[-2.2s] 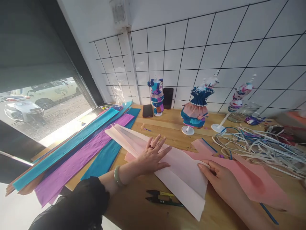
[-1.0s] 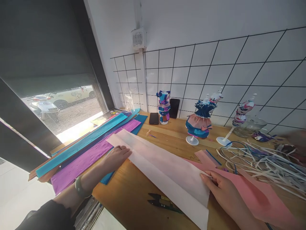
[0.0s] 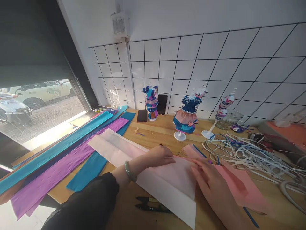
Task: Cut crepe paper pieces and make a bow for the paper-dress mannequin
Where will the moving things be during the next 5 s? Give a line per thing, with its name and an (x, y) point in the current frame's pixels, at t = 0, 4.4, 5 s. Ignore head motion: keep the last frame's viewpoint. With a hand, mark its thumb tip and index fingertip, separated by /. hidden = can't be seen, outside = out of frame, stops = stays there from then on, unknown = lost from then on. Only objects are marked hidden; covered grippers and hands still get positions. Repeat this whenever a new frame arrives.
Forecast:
black and yellow thread snips: (153, 206) hidden (208, 184)
left hand: (176, 164)/(171, 163) (181, 158)/(178, 160) (181, 158)/(178, 160)

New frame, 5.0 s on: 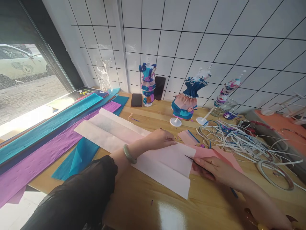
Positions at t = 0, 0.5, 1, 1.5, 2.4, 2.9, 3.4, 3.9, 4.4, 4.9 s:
black and yellow thread snips: (200, 165) (199, 164) (199, 166) (199, 165) (198, 164) (198, 163) (196, 163) (199, 162) (193, 159) (191, 159)
right hand: (195, 160)/(197, 174) (193, 159)/(198, 174) (192, 160)/(196, 175) (192, 160)/(203, 176) (191, 160)/(205, 174) (191, 160)/(204, 174) (191, 161)/(199, 175) (196, 161)/(199, 171) (189, 160)/(189, 166) (188, 160)/(184, 161)

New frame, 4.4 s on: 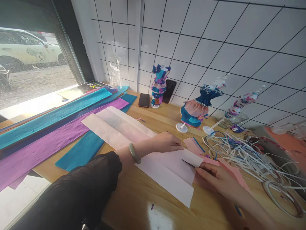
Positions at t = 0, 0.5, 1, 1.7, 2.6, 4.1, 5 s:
pale pink crepe paper sheet: (147, 157) (147, 157) (147, 157) (146, 157) (146, 157) (146, 158) (139, 147)
black and yellow thread snips: (198, 168) (196, 167) (196, 167) (196, 166) (189, 163) (186, 161) (178, 199)
left hand: (183, 149)/(179, 151) (183, 149)/(179, 151) (182, 148)/(179, 150) (184, 148)/(179, 150) (183, 148)/(180, 150) (184, 148)/(181, 150) (154, 144)/(156, 141)
right hand: (195, 169)/(193, 174) (193, 168)/(188, 169) (194, 169)/(187, 165) (194, 169)/(196, 178) (188, 164)/(189, 173) (186, 162)/(183, 164) (188, 202)/(178, 196)

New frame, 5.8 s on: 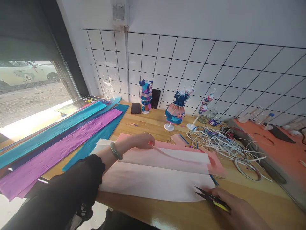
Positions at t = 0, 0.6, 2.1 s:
pale pink crepe paper sheet: (152, 171) (154, 171) (158, 167)
black and yellow thread snips: (213, 199) (208, 166) (197, 151)
left hand: (152, 147)/(153, 147) (172, 148)/(170, 150) (174, 142)/(167, 144)
right hand: (215, 201)/(206, 195) (202, 169)/(200, 173) (195, 151)/(191, 149)

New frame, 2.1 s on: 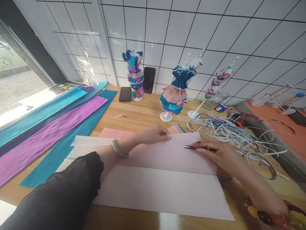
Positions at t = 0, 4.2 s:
black and yellow thread snips: (200, 148) (188, 145)
right hand: (197, 149)/(191, 145) (185, 145)/(194, 154)

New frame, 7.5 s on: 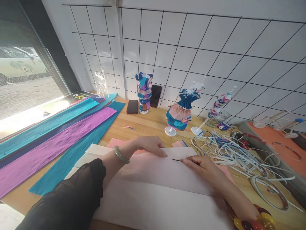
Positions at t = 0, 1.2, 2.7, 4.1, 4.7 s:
pale pink crepe paper sheet: (149, 187) (146, 188) (145, 187) (143, 186) (141, 184)
black and yellow thread snips: (185, 162) (178, 160) (175, 158) (171, 159) (168, 156)
left hand: (166, 158)/(159, 157) (169, 156)/(158, 154) (168, 154)/(160, 154) (162, 156)/(155, 154) (152, 150)/(148, 150)
right hand: (183, 162)/(191, 172) (177, 160)/(189, 168) (174, 157)/(186, 168) (169, 157)/(179, 168) (167, 156)/(177, 167)

